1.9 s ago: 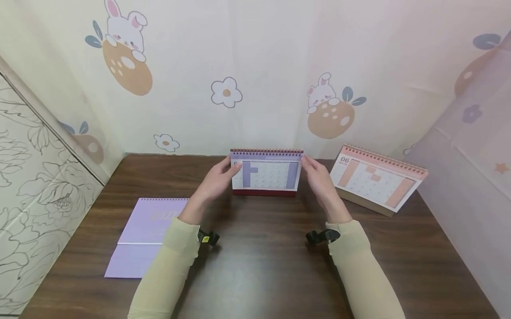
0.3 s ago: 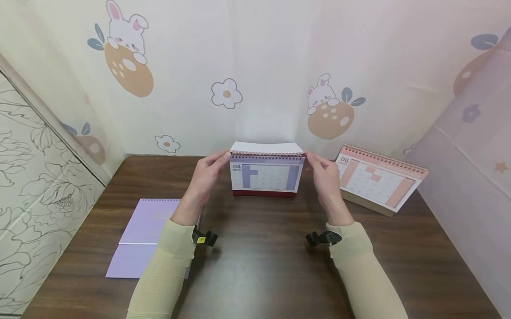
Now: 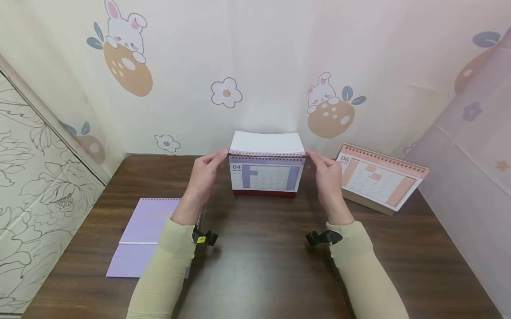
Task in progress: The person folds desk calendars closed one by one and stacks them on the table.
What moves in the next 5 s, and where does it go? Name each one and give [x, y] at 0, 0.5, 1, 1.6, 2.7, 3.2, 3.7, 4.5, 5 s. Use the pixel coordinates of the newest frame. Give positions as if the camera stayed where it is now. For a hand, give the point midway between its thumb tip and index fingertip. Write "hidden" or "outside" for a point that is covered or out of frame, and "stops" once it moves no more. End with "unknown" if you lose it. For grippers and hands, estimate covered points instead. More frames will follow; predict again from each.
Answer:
left hand: [235, 151] [235, 150] [235, 150] [237, 149] [239, 156] [240, 164] [240, 176] [241, 183] [239, 185]
right hand: [318, 151] [315, 151] [315, 155] [315, 157] [310, 156] [305, 167] [305, 176] [304, 185] [306, 186]

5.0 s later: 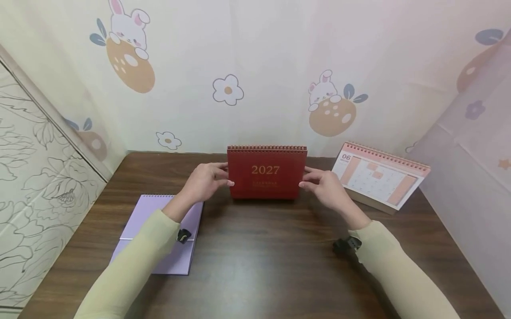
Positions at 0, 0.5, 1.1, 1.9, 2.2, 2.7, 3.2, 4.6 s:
red 2027 desk calendar: [266, 173] [266, 183] [266, 202] [265, 223] [265, 228] stops
left hand: [240, 182] [237, 194] [236, 207] [240, 215] [242, 222] [237, 219] [253, 243] [255, 249]
right hand: [307, 184] [310, 195] [312, 211] [308, 225] [309, 226] [310, 231] [303, 241] [296, 255]

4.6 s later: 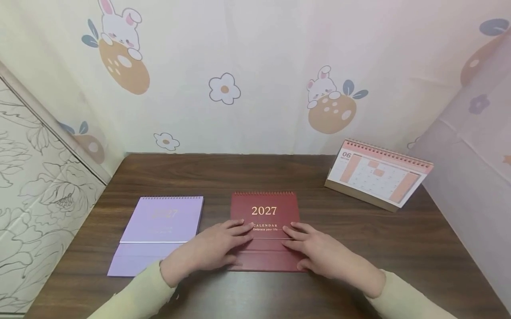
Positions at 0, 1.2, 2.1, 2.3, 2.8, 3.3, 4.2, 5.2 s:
red 2027 desk calendar: [266, 230] [267, 231] [264, 224] [256, 227] [221, 224] [178, 233] [162, 238] [157, 238]
left hand: [255, 250] [243, 229] [240, 216] [231, 216] [203, 215] [159, 224] [139, 225] [216, 199]
right hand: [296, 256] [309, 234] [306, 221] [298, 221] [263, 215] [222, 224] [200, 232] [243, 216]

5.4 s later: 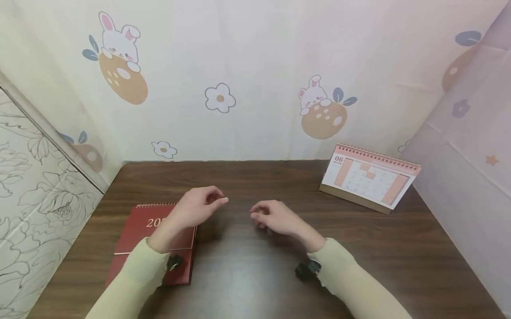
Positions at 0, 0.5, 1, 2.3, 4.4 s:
left hand: [233, 201] [284, 185] [318, 167] [349, 154] [352, 148]
right hand: [259, 216] [334, 210] [411, 199] [425, 169] [440, 166]

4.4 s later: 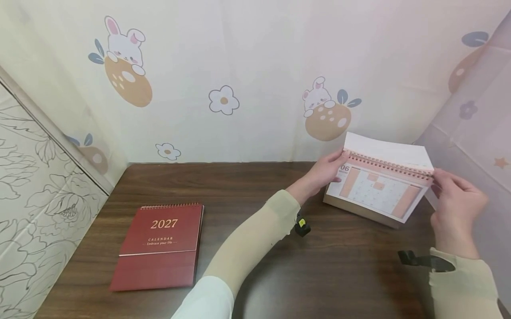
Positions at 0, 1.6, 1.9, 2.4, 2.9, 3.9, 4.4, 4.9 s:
left hand: [357, 150] [353, 154] [352, 154] [353, 155] [351, 158] [346, 163] stops
right hand: [447, 168] [449, 171] [450, 174] [449, 177] [448, 184] [440, 186] stops

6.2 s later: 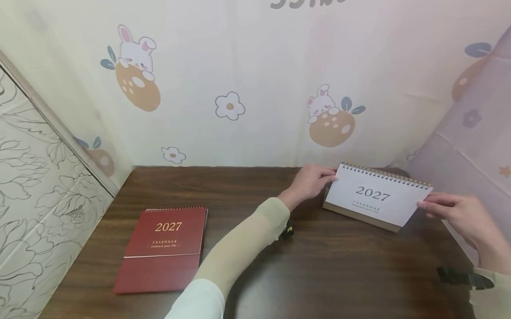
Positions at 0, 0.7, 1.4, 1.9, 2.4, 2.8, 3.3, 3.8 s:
white 2027 desk calendar with pink pages: [375, 198] [346, 194] [299, 199] [280, 204] [275, 207] [276, 205] stops
left hand: [347, 176] [319, 174] [271, 183] [251, 193] [248, 201] [248, 209] [247, 220] [246, 218]
right hand: [430, 207] [401, 199] [348, 202] [327, 204] [319, 209] [318, 218] stops

